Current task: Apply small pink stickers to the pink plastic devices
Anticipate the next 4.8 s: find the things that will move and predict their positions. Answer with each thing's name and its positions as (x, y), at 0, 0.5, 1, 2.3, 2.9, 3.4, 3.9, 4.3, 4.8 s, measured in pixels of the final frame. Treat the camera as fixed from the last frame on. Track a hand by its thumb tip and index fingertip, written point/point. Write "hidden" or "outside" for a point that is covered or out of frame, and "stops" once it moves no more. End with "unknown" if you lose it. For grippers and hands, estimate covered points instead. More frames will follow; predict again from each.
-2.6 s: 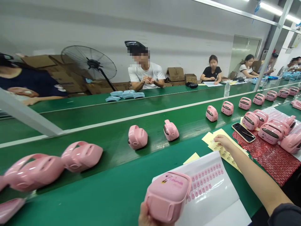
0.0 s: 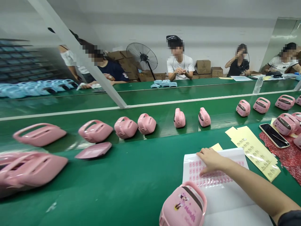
pink plastic device with handle: hidden hidden (199, 191) hidden (181, 180) (154, 174) stops
white sheet of pink stickers: (217, 176) (220, 183) (217, 169) (218, 172) (221, 170) (215, 176) (224, 184) stops
right hand: (199, 178)/(196, 158) (203, 164)/(198, 160) (200, 148)/(196, 150) (236, 150)/(237, 146) (190, 169)/(189, 165) (238, 154)/(239, 150) (249, 152)/(243, 152) (252, 151)/(244, 149) (217, 170)/(215, 150)

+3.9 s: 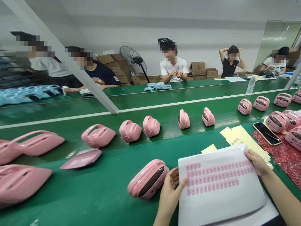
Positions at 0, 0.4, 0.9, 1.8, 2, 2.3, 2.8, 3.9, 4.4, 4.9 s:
pink plastic device with handle: (148, 180) (148, 180) (148, 180) (148, 180) (148, 180) (148, 180) (148, 180) hidden (184, 182) (185, 183)
white sheet of pink stickers: (219, 185) (220, 184) (217, 185) (210, 171) (210, 168) (212, 165) (217, 171) stops
left hand: (187, 176)/(179, 170) (189, 174)/(181, 170) (196, 180)/(197, 180) (187, 157)/(185, 158) (188, 153)/(186, 156) (188, 155)/(183, 150) (170, 183)/(155, 179) unknown
right hand: (243, 152)/(238, 151) (246, 150)/(239, 149) (212, 171)/(210, 151) (224, 158)/(221, 147) (228, 153)/(227, 150) (221, 150)/(218, 143) (193, 151)/(191, 149) (190, 156)/(196, 139) (193, 170)/(196, 157) (196, 171)/(199, 164)

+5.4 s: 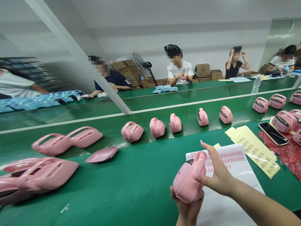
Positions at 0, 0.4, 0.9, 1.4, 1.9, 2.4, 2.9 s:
pink plastic device with handle: (190, 180) (193, 176) (200, 178) (203, 177) stops
left hand: (174, 186)/(186, 169) (171, 186)/(193, 165) (207, 197)/(195, 164) (210, 197)/(200, 165) (212, 196)/(201, 164) stops
right hand: (194, 177)/(200, 145) (205, 163)/(208, 144) (206, 166)/(208, 167) (204, 170)/(205, 174) (205, 168)/(208, 174) (206, 167)/(208, 172) (206, 167)/(206, 173)

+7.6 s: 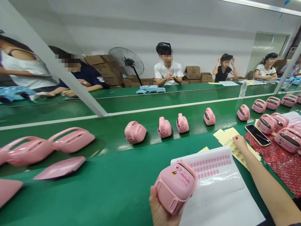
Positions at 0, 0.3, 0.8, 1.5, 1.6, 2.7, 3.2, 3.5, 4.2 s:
pink plastic device with handle: (175, 186) (179, 188) (180, 191) (191, 174) (191, 175) (175, 183) (172, 184) (170, 185) (164, 186)
left hand: (157, 184)/(164, 170) (161, 186)/(168, 173) (168, 193)/(168, 177) (180, 167)/(180, 159) (180, 168)/(180, 160) (169, 185)/(164, 170) unknown
right hand: (231, 138)/(232, 137) (230, 138)/(232, 137) (229, 135)/(230, 134) (198, 168)/(201, 171) (196, 170)/(199, 173) (228, 137)/(228, 140) (209, 156)/(206, 154) (180, 166)/(179, 165) (176, 181)/(178, 186)

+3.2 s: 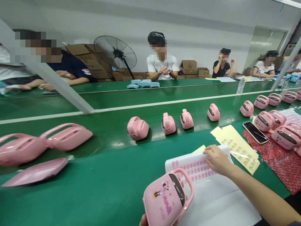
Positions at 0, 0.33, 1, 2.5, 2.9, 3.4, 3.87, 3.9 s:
pink plastic device with handle: (167, 186) (164, 187) (158, 190) (160, 191) (162, 204) (183, 214) (182, 211) (183, 211)
right hand: (206, 155)/(203, 152) (176, 165)/(175, 164) (171, 185)/(173, 189) (182, 192)/(171, 182) (193, 173)/(186, 171) (186, 190)/(173, 189) (187, 199)/(178, 196) (187, 199)/(179, 197)

